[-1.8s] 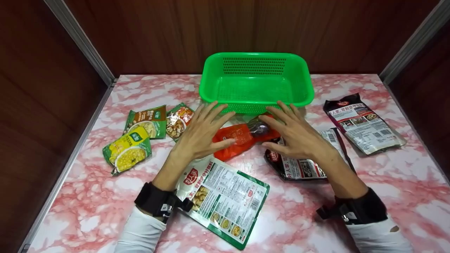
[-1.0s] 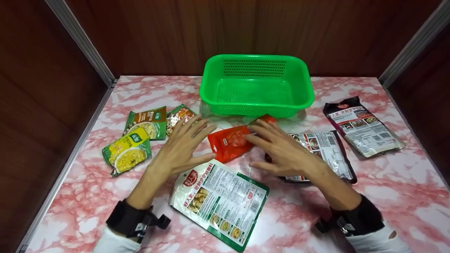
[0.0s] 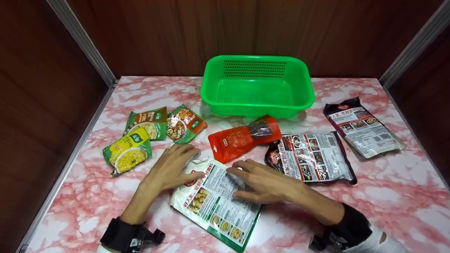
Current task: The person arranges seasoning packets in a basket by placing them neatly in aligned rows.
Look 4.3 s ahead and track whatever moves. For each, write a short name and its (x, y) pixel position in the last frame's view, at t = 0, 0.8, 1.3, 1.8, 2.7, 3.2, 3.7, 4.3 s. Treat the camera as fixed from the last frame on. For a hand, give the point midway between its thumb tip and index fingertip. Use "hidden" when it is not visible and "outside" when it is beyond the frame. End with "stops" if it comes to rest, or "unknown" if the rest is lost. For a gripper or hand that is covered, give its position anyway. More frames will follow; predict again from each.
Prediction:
white and green mushroom soup packet: (221, 202) (221, 202) (224, 195) (229, 178) (274, 108) (291, 97) (289, 99) (286, 99)
left hand: (206, 160) (210, 160) (212, 148) (227, 131) (236, 93) (266, 117) (270, 123) (268, 123)
right hand: (233, 181) (235, 171) (235, 172) (239, 160) (295, 107) (310, 99) (309, 101) (306, 102)

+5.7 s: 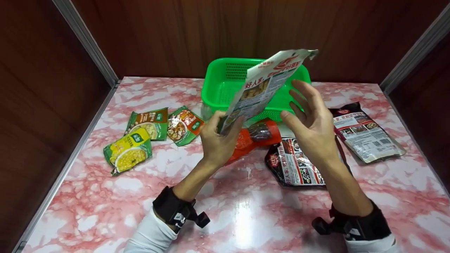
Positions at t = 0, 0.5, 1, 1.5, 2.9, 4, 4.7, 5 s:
white and green mushroom soup packet: (262, 90) (271, 95) (269, 97) (270, 97) (315, 76) (348, 69) (347, 69) (350, 65)
left hand: (244, 116) (238, 109) (250, 113) (257, 120) (260, 121) (237, 103) (232, 105) (232, 105)
right hand: (293, 94) (274, 106) (281, 100) (291, 93) (341, 74) (377, 67) (378, 66) (376, 60)

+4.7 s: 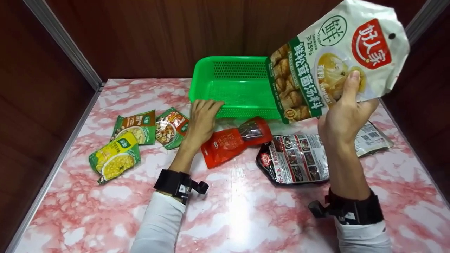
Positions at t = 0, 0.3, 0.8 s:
white and green mushroom soup packet: (335, 65) (338, 61) (327, 49)
right hand: (365, 62) (363, 56) (348, 40)

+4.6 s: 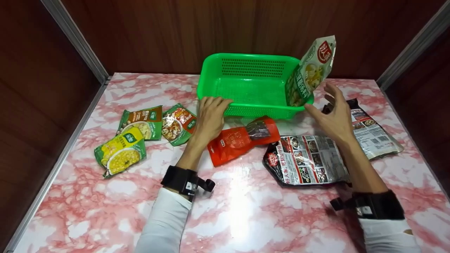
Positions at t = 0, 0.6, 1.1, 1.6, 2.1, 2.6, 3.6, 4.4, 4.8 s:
purple and cream fish seasoning packet: (367, 131) (367, 131) (367, 131) (358, 130) (359, 132) (360, 129) (378, 102) (390, 83) (388, 87)
right hand: (320, 91) (351, 95) (370, 105) (369, 119) (368, 132) (378, 126) (407, 96) (425, 79) (422, 81)

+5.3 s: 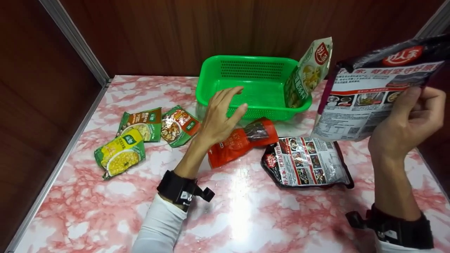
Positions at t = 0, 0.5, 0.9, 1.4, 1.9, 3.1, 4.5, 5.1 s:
purple and cream fish seasoning packet: (373, 93) (358, 94) (327, 88) (303, 86) (295, 88) (281, 79) (280, 87) (284, 89)
left hand: (248, 94) (281, 110) (292, 121) (288, 116) (285, 115) (261, 95) (265, 100) (268, 102)
right hand: (411, 86) (388, 89) (360, 84) (336, 80) (325, 82) (295, 86) (297, 87) (304, 85)

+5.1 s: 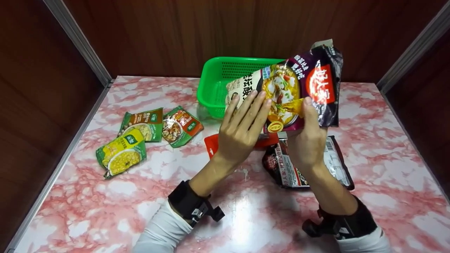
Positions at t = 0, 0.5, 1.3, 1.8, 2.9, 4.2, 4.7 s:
purple and cream fish seasoning packet: (284, 90) (287, 89) (307, 82) (328, 74) (331, 73) (341, 55) (329, 56)
left hand: (268, 102) (268, 102) (273, 111) (256, 101) (242, 106) (238, 105) (238, 105)
right hand: (305, 86) (314, 87) (339, 79) (359, 74) (363, 72) (368, 55) (355, 56)

